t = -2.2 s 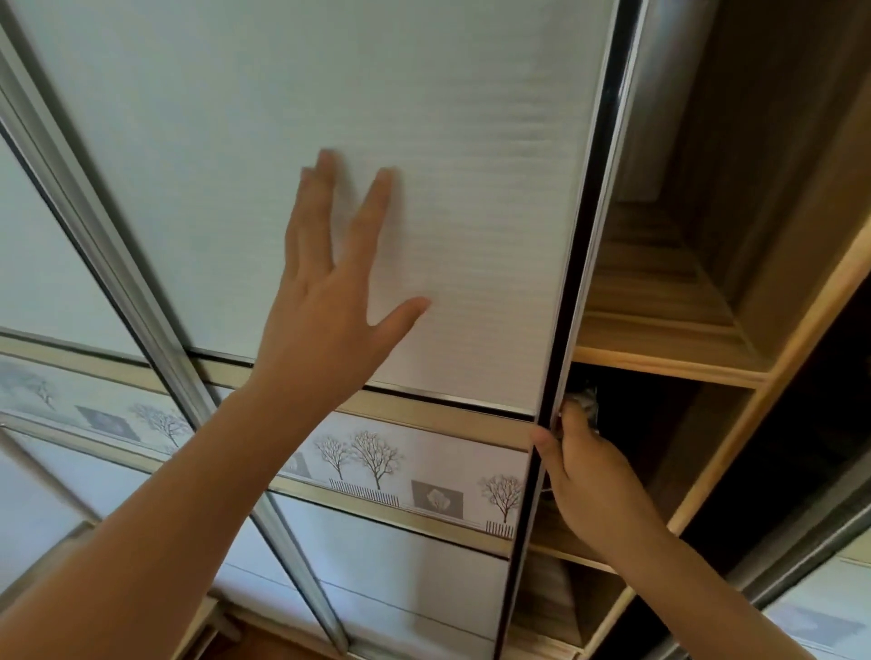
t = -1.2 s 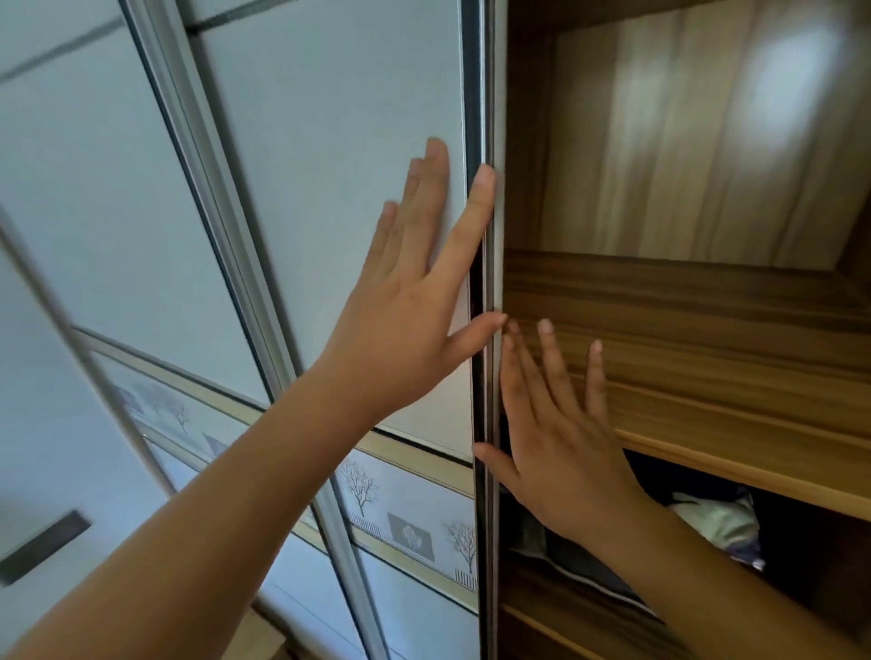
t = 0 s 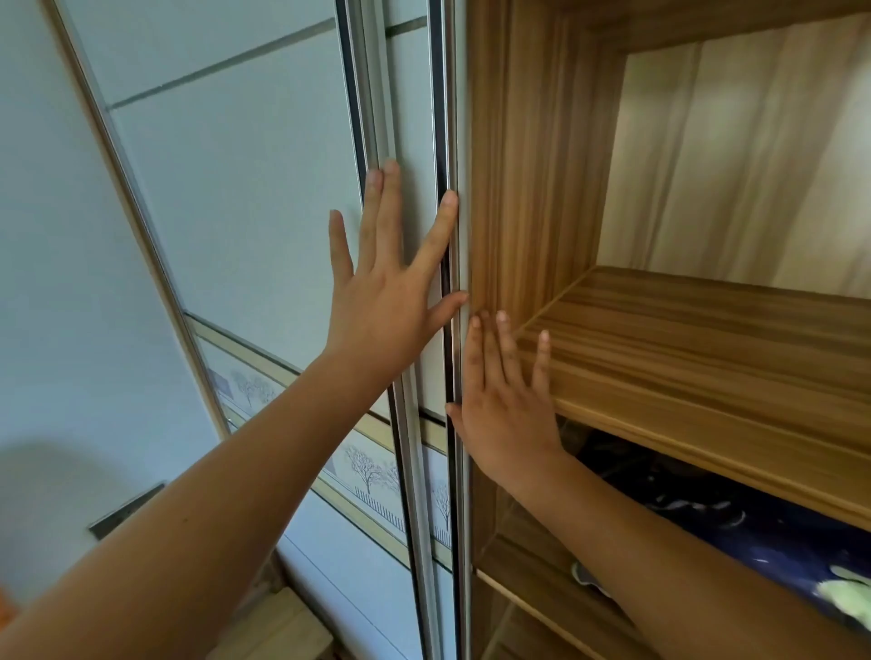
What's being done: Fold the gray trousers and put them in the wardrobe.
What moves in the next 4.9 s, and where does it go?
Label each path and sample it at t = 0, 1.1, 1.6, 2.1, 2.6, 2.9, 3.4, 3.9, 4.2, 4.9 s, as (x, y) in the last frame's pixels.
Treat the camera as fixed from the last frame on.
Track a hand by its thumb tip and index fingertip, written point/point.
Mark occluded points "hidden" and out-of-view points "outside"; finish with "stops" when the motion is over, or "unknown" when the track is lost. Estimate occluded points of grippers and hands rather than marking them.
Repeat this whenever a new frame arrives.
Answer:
white sliding wardrobe door: (425, 279) (486, 465) hidden hidden hidden hidden hidden hidden hidden hidden
left hand: (465, 289)/(439, 196) outside unknown
right hand: (447, 400)/(481, 319) outside outside unknown

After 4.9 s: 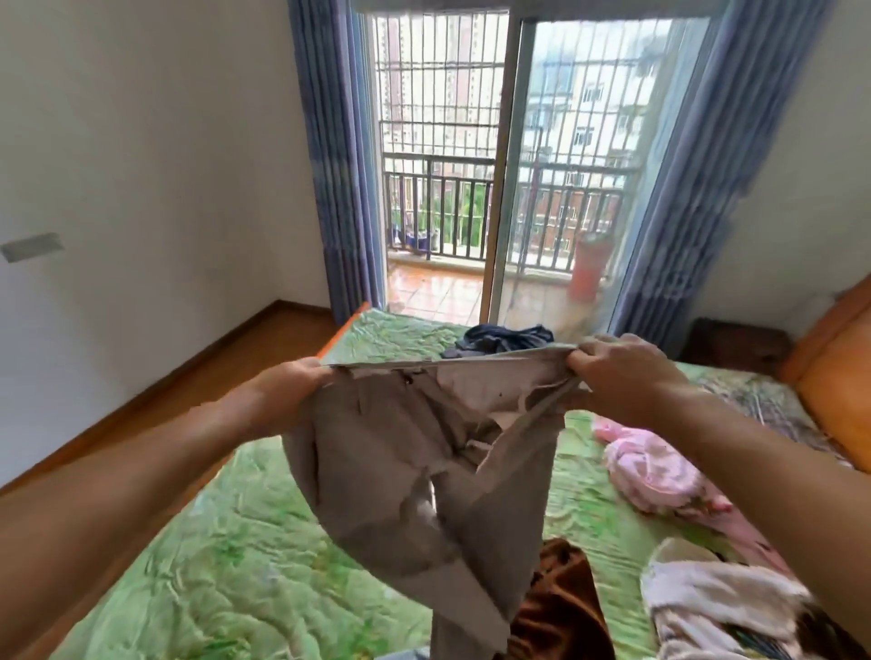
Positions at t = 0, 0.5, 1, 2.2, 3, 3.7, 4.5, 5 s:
gray trousers: (435, 490) (471, 457) (485, 451) (487, 465) (486, 465) (488, 482) (487, 507) (463, 486)
left hand: (325, 394)/(333, 385) (361, 395)/(372, 375) (383, 347)/(391, 355) (387, 356)/(381, 357) (361, 307)/(377, 327) (420, 343)/(425, 333) (483, 366)/(512, 329) (433, 372)/(498, 316)
right hand: (557, 403)/(579, 377) (595, 314)/(610, 335) (629, 288)/(618, 277) (621, 303)/(617, 314) (587, 332)/(554, 350) (603, 371)/(527, 374) (503, 369)/(520, 373) (517, 369)/(512, 336)

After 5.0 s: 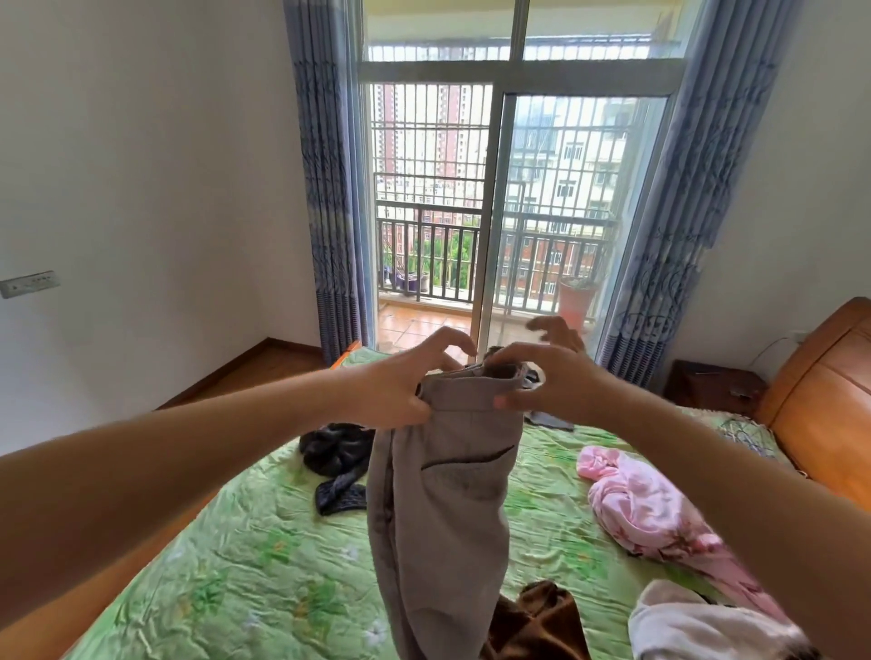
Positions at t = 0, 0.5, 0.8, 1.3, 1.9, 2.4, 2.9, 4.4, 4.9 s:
gray trousers: (446, 517) (422, 456) (493, 478) (421, 446) (166, 361) (210, 373) (225, 369) (154, 365) (123, 367)
left hand: (420, 409)/(476, 360) (379, 309)/(425, 289) (380, 352)/(386, 321) (338, 273)/(330, 275) (164, 161)/(164, 93) (240, 202)/(228, 183) (208, 172)/(185, 154) (176, 184)/(169, 169) (94, 233)/(119, 209)
right hand: (494, 407)/(489, 377) (509, 346)/(524, 347) (520, 334)/(523, 336) (479, 290)/(492, 263) (286, 237)/(294, 210) (305, 403)/(320, 372) (370, 390)/(360, 394) (282, 401)/(285, 374) (221, 198)/(220, 171)

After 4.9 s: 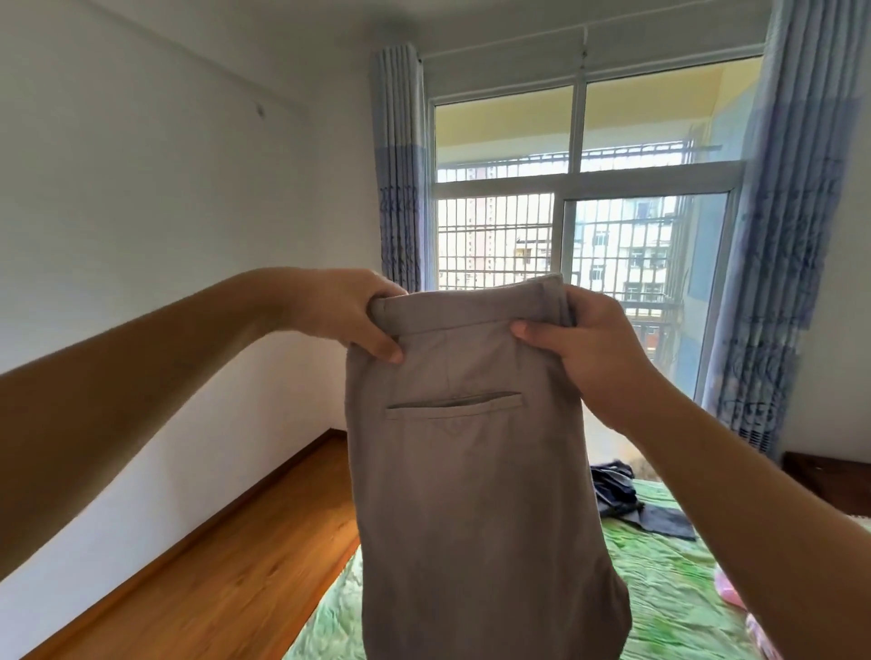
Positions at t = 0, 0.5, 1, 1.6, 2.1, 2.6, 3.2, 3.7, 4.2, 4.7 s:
gray trousers: (479, 497) (537, 392) (525, 531) outside outside outside outside outside outside outside
left hand: (405, 363)/(416, 340) (392, 230)/(372, 162) (455, 404)/(464, 360) outside outside outside outside outside outside outside
right hand: (515, 329)/(513, 306) (642, 228)/(647, 168) (571, 412)/(574, 392) outside outside outside outside outside outside outside

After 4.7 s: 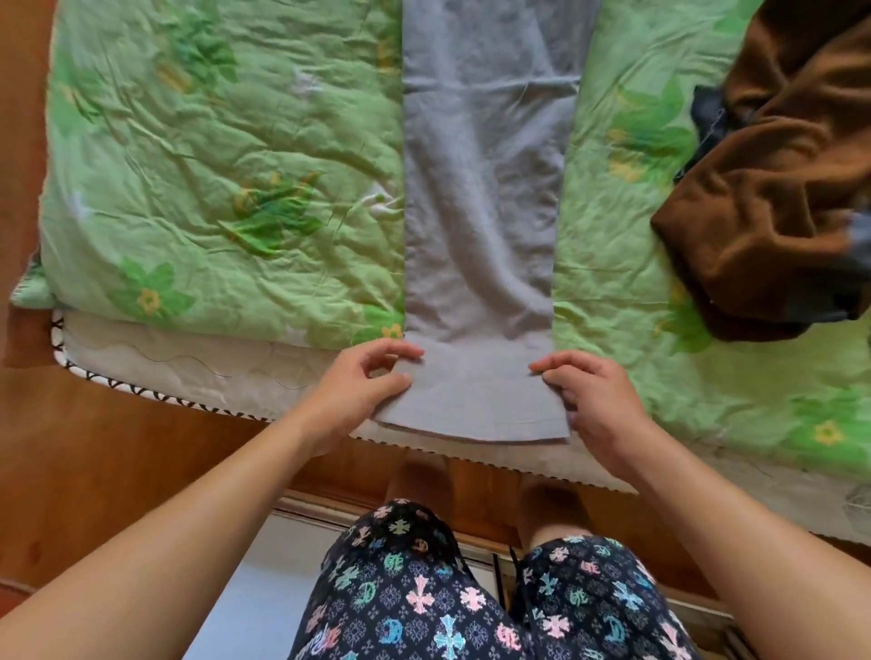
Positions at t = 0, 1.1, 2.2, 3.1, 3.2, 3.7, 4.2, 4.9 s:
gray trousers: (487, 156) (497, 48) outside (496, 44) (497, 62) (497, 128) (497, 121) (495, 113)
left hand: (410, 381)/(425, 347) (421, 219)/(426, 209) outside (433, 223)/(438, 207) (432, 243)/(441, 226) (427, 294)/(433, 276) (426, 141)/(415, 119) (458, 96)/(446, 61)
right hand: (547, 383)/(531, 373) (536, 215)/(526, 207) outside (545, 226)/(535, 219) (545, 258)/(533, 248) (529, 318)/(519, 314) (530, 124)/(533, 128) (497, 96)/(517, 50)

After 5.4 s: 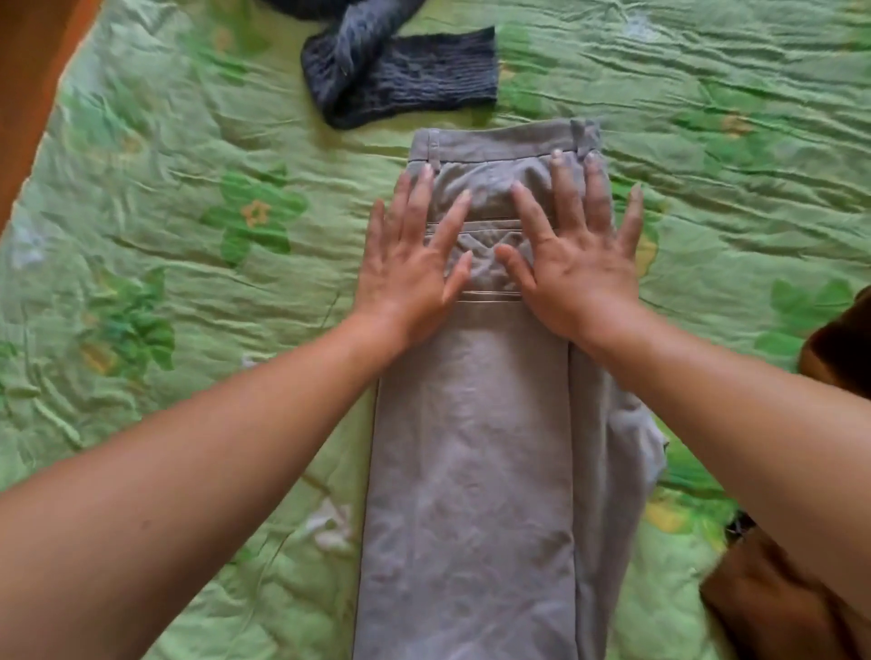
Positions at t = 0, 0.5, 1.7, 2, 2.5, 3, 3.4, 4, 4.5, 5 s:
gray trousers: (490, 401) (491, 398) (507, 426) (501, 425) (487, 443) (486, 444) (491, 430) (499, 392) (504, 412) (505, 511)
left hand: (466, 259)/(459, 199) (479, 242)/(473, 183) (519, 501)/(516, 430) (513, 516)/(518, 443) (402, 389)/(385, 368) (407, 371)/(393, 351) (391, 306)/(387, 282) (391, 473)/(378, 452) (385, 592)/(397, 577) outside
right hand: (503, 244)/(522, 189) (503, 236)/(539, 172) (700, 475)/(683, 419) (575, 479)/(597, 399) (520, 389)/(522, 381) (516, 371)/(514, 351) (547, 318)/(537, 296) (550, 478)/(556, 487) (544, 608)/(540, 615) outside

